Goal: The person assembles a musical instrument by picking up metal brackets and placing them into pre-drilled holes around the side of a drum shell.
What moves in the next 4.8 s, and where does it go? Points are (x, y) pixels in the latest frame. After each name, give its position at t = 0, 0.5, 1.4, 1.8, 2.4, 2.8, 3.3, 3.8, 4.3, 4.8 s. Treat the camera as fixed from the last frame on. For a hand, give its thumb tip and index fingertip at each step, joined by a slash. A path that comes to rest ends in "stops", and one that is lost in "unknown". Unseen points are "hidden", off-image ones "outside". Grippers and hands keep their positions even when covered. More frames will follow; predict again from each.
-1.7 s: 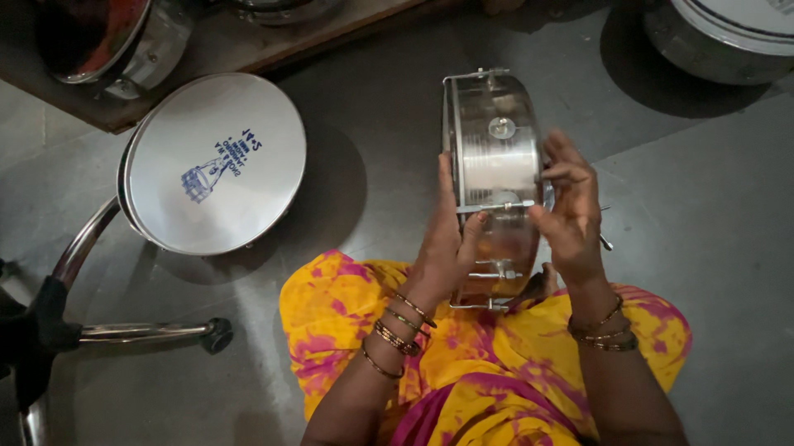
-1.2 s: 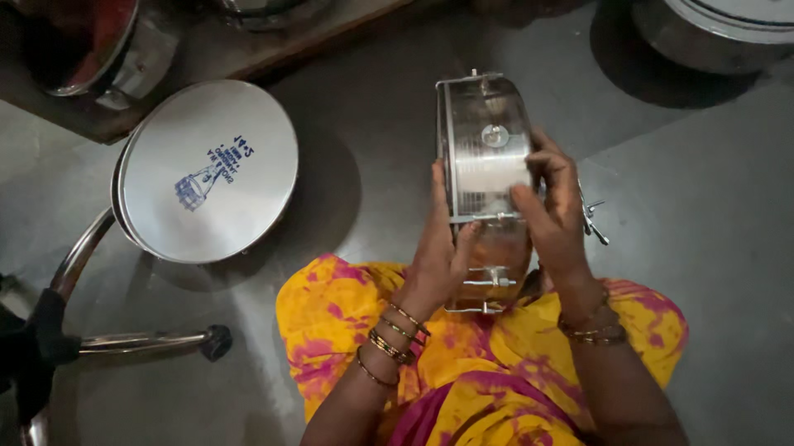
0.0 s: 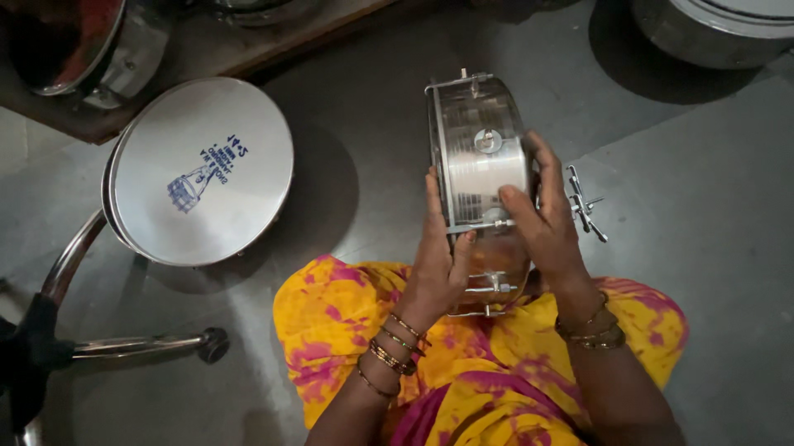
left hand: (470, 231)/(424, 174) (462, 229)/(423, 174) (455, 224)/(416, 172) (458, 224)/(416, 173) (456, 225)/(416, 173) (456, 225)/(416, 172) (457, 227)/(418, 172) (458, 224)/(420, 170) (449, 175)/(407, 126) (448, 176)/(413, 127)
right hand: (506, 196)/(533, 137) (517, 191)/(534, 136) (496, 225)/(502, 204) (501, 223)/(502, 208) (499, 225)/(500, 206) (498, 223)/(497, 209) (496, 222)/(499, 205) (499, 211)/(495, 209) (491, 216)/(491, 207) (493, 216)/(495, 208)

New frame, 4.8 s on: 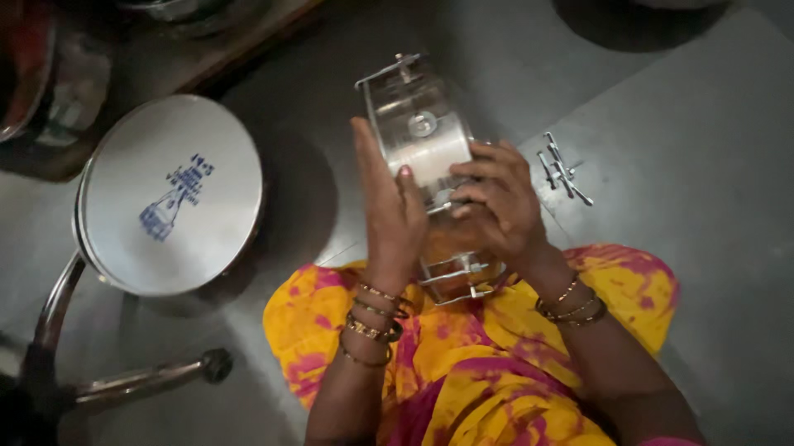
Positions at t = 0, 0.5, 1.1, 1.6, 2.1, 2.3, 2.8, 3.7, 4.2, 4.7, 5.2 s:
steel drum with white head: (434, 180) (447, 177) (445, 178) (456, 180) (453, 180) (452, 187) (456, 186) (452, 204) (439, 207) (427, 212) (432, 206)
hooked metal tension bracket: (439, 207) (449, 205) (453, 216) (459, 233) (457, 224) (457, 232) (459, 234) (458, 245) (451, 251) (446, 259) (442, 252)
hooked metal tension bracket: hidden hidden hidden hidden hidden hidden (557, 180) (488, 142) (449, 155) (428, 171) (448, 157)
left hand: (405, 170)/(360, 124) (414, 165)/(382, 114) (416, 177)/(375, 132) (419, 186)/(380, 143) (417, 177)/(387, 139) (417, 186)/(389, 145) (421, 187)/(389, 148) (417, 199)/(384, 157) (410, 207)/(376, 159) (408, 207)/(376, 161) (404, 205)/(371, 160)
right hand: (458, 205)/(459, 196) (462, 200)/(461, 191) (573, 172)/(573, 161) (562, 196)/(561, 189) (557, 190)/(563, 187) (555, 191)/(558, 189) (558, 192)/(567, 191) (499, 139)/(510, 106) (459, 156)/(451, 124) (424, 154)/(413, 122) (476, 152)/(474, 141)

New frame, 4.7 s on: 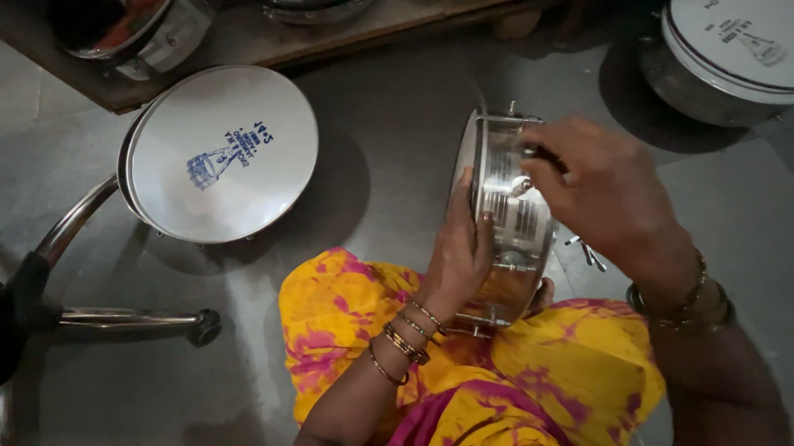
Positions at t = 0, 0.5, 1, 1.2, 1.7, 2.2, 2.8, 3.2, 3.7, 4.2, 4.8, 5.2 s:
steel drum with white head: (502, 221) (504, 218) (507, 218) (508, 221) (510, 217) (518, 214) (513, 212) (510, 206) stops
hooked metal tension bracket: (527, 181) (521, 182) (502, 187) (508, 185) (508, 184) (521, 188) (513, 187) (519, 193) stops
left hand: (487, 212)/(468, 165) (479, 211)/(458, 164) (487, 216)/(453, 166) (487, 212)/(458, 164) (486, 211)/(466, 169) (492, 214)/(477, 168) (487, 215)/(470, 167) (494, 222)/(475, 176) (492, 224)/(473, 179) stops
right hand: (530, 165)/(528, 136) (549, 184)/(550, 174) (536, 189)/(535, 173) (534, 196)/(541, 171) (544, 194)/(547, 178) (583, 193)/(552, 181) (582, 198)/(544, 174) (614, 213)/(571, 175) (608, 207)/(563, 180) (600, 211)/(549, 187) (543, 204)/(543, 194) (549, 205)/(548, 187)

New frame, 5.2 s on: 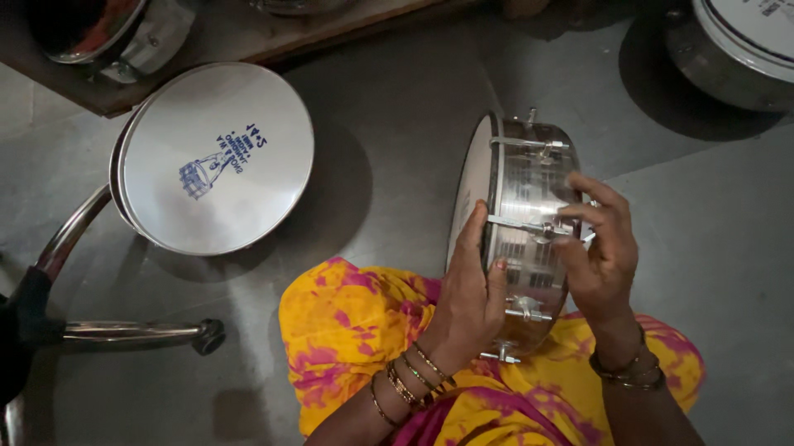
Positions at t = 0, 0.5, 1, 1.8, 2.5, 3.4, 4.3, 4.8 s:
steel drum with white head: (517, 233) (519, 232) (516, 235) (515, 240) (517, 240) (515, 245) (497, 241) (512, 220)
hooked metal tension bracket: (521, 313) (519, 310) (517, 314) (519, 316) (519, 316) (516, 318) (482, 297) (479, 349)
hooked metal tension bracket: (526, 225) (520, 221) (520, 224) (520, 225) (521, 227) (514, 226) (486, 213) (498, 280)
left hand: (498, 261)/(476, 206) (495, 260)/(472, 206) (494, 259)/(471, 205) (495, 261)/(472, 207) (496, 264)/(473, 208) (492, 265)/(467, 210) (461, 218)/(496, 231) (457, 235)/(451, 184)
right hand: (562, 232)/(561, 213) (553, 229)/(558, 217) (552, 230)/(556, 217) (551, 226)/(548, 219) (547, 242)/(552, 226) (543, 230)/(545, 221) (559, 198)/(519, 206) (596, 182)/(540, 173)

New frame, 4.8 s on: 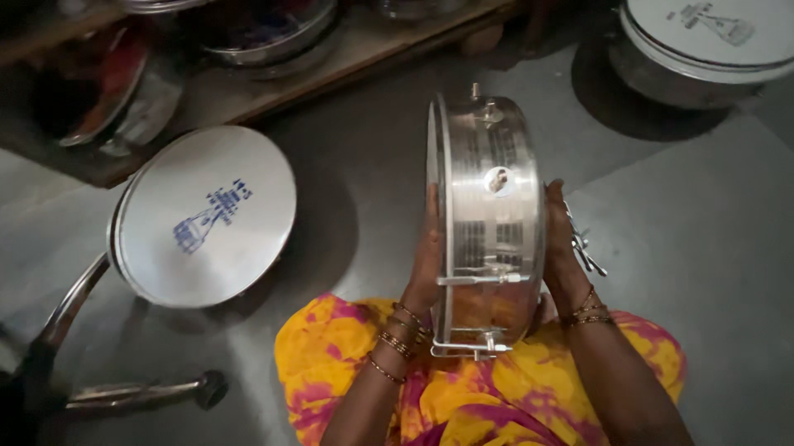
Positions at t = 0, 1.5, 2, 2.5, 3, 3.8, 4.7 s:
steel drum with white head: (486, 223) (487, 238) (487, 235) (486, 233) (484, 234) (474, 231) (469, 231)
hooked metal tension bracket: (473, 348) (507, 341) (507, 340) (506, 337) (493, 341) (486, 338) hidden
hooked metal tension bracket: (481, 280) (500, 304) (502, 307) (504, 303) (496, 301) stops
hooked metal tension bracket: hidden hidden hidden (610, 263) (658, 200) (531, 216) (496, 228)
hooked metal tension bracket: hidden hidden (595, 260) (592, 261) (593, 291) stops
left hand: (434, 242)/(426, 198) (464, 260)/(434, 219) (465, 262)/(434, 222) (468, 259)/(438, 219) (460, 254)/(429, 212) (456, 256)/(426, 217) (465, 257)/(428, 216)
right hand: (556, 178)/(509, 178) (540, 196)/(538, 187) (617, 271)/(616, 262) (623, 272)/(629, 266) (691, 209)/(692, 203) (544, 213)/(556, 194) (484, 216)/(505, 208)

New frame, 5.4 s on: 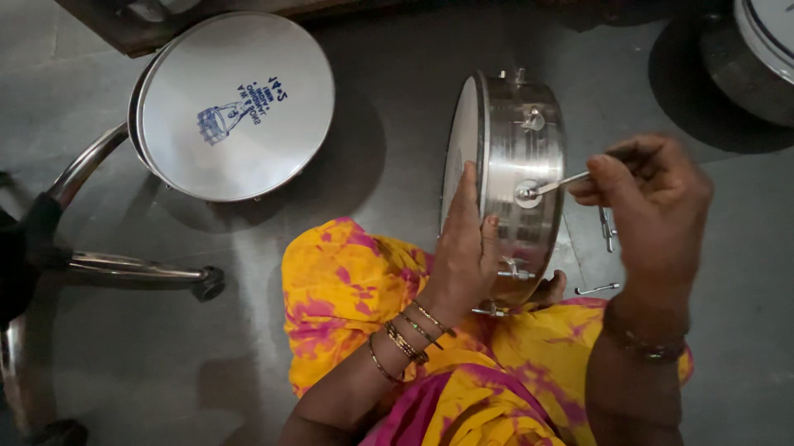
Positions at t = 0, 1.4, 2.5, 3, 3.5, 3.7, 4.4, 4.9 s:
hooked metal tension bracket: (486, 311) (484, 309) (481, 295) (483, 299) (490, 302) (488, 300) stops
hooked metal tension bracket: (558, 183) (514, 194) (508, 204) (508, 200) (511, 196) (503, 194) stops
left hand: (491, 217)/(467, 167) (500, 197)/(465, 144) (491, 201)/(457, 148) (493, 207)/(469, 192) (484, 216)/(474, 185) (475, 213)/(466, 181) (474, 212)/(463, 176) (471, 212)/(461, 177)
right hand: (601, 162)/(606, 159) (545, 210)/(543, 188) (544, 208)/(544, 197) (541, 198)/(542, 199) (543, 195)/(539, 191) (529, 203)/(538, 192) (533, 201)/(540, 181) (531, 199)/(531, 184)

